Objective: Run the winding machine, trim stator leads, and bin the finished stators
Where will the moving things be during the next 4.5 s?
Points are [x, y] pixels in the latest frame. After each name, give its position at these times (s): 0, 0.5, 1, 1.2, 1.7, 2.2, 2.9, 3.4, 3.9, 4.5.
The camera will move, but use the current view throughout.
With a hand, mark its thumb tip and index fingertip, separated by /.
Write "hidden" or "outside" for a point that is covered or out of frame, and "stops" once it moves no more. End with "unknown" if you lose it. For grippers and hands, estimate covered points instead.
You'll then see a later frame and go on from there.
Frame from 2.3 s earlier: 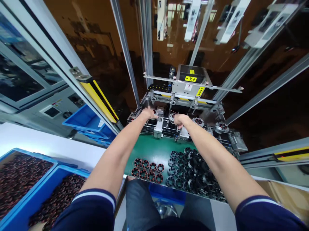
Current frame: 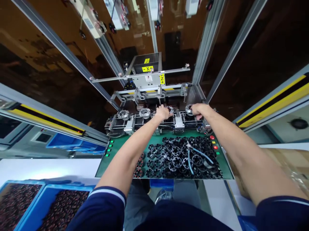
copper-wound stator: [168, 110] [167, 104] [125, 140] [119, 149] [118, 160] hidden hidden hidden hidden hidden
copper-wound stator: [191, 110] [199, 108] [165, 170] [128, 148] [129, 156] hidden hidden hidden hidden hidden
unwound black and silver stator: hidden hidden hidden hidden hidden [148, 147] [126, 128] [125, 123] [111, 147] [111, 168]
unwound black and silver stator: hidden hidden hidden hidden hidden [153, 149] [148, 128] [151, 123] [114, 159] [107, 180]
left hand: [173, 113]/[166, 111] [173, 108]/[167, 106] [128, 146]/[125, 147] [122, 152]/[120, 152] [117, 160]/[122, 158] [146, 148]/[150, 146] [130, 131]/[126, 124] [131, 125]/[126, 122] [104, 149]/[112, 142] [101, 178]/[124, 157]
right hand: [192, 118]/[194, 117] [196, 117]/[199, 120] [160, 184]/[163, 182] [127, 156]/[131, 153] [128, 156]/[131, 153] [155, 151]/[158, 147] [149, 132]/[153, 121] [150, 127]/[154, 120] [124, 154]/[135, 142] [118, 178]/[129, 153]

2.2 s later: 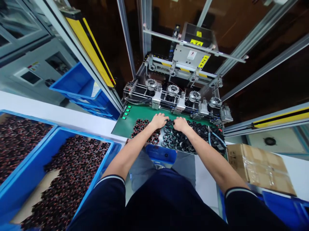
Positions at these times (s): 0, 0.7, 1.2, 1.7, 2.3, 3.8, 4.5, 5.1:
unwound black and silver stator: [167, 121] [161, 96] [156, 92] [170, 104] [184, 118] [157, 92] [144, 115] [142, 113]
unwound black and silver stator: [175, 124] [189, 102] [185, 100] [197, 111] [211, 120] [183, 99] [175, 85] [173, 89]
left hand: [166, 122]/[168, 121] [165, 100]/[161, 92] [162, 96]/[156, 91] [171, 103]/[167, 101] [190, 121]/[189, 115] [164, 98]/[159, 91] [143, 115]/[144, 113] [141, 112]/[143, 114]
right hand: [172, 127]/[175, 124] [184, 106]/[189, 98] [179, 103]/[183, 99] [200, 110]/[196, 106] [212, 123]/[204, 111] [180, 102]/[182, 97] [173, 90]/[174, 82] [173, 98]/[174, 84]

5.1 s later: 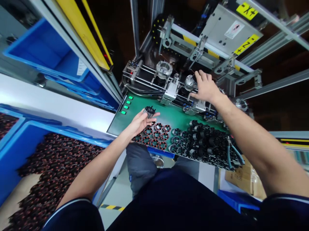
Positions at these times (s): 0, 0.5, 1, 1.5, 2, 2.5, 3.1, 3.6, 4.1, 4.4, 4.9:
unwound black and silver stator: [150, 112] [151, 112] [168, 61] [167, 61] [164, 66] stops
unwound black and silver stator: hidden hidden hidden hidden hidden [167, 130] [188, 113] [201, 101] [206, 103] [243, 125] [303, 175]
unwound black and silver stator: hidden hidden hidden hidden hidden [186, 135] [211, 117] [231, 111] [239, 115] [280, 140] outside
left hand: [149, 112]/[150, 112] [148, 112]/[153, 112] [160, 128]/[158, 120] [161, 127]/[159, 124] [161, 127]/[159, 125] [168, 132]/[170, 131] [195, 117]/[188, 115] [205, 106]/[203, 97] [213, 108]/[206, 100] [260, 124]/[240, 112] outside/[290, 155]
right hand: [189, 94]/[193, 74] [148, 120]/[145, 109] [163, 66]/[168, 55] [164, 69]/[165, 59] [158, 77]/[160, 64] [188, 138]/[184, 136] [207, 122]/[207, 118] [225, 114]/[230, 108] [230, 119]/[237, 112] [297, 147]/[278, 130] outside

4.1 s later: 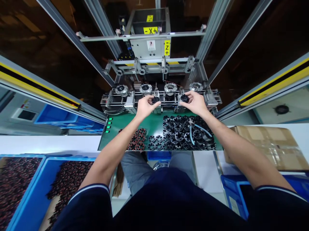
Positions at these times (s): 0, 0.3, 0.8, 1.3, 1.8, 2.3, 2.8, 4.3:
unwound black and silver stator: [154, 101] [159, 108] [166, 128] [164, 125] [162, 108] [157, 97] [153, 109] [150, 127]
unwound black and silver stator: [185, 98] [185, 108] [192, 129] [181, 126] [181, 110] [184, 95] [199, 80] [187, 88]
left hand: [161, 102]/[155, 99] [157, 103]/[159, 99] [166, 129]/[171, 117] [166, 123]/[172, 117] [165, 110]/[165, 103] [163, 102]/[158, 95] [158, 112]/[155, 105] [142, 126]/[152, 126]
right hand: [180, 104]/[185, 97] [187, 109]/[186, 101] [194, 138]/[187, 117] [181, 130]/[178, 116] [178, 113]/[179, 105] [180, 100]/[182, 93] [194, 85]/[199, 77] [174, 108]/[171, 97]

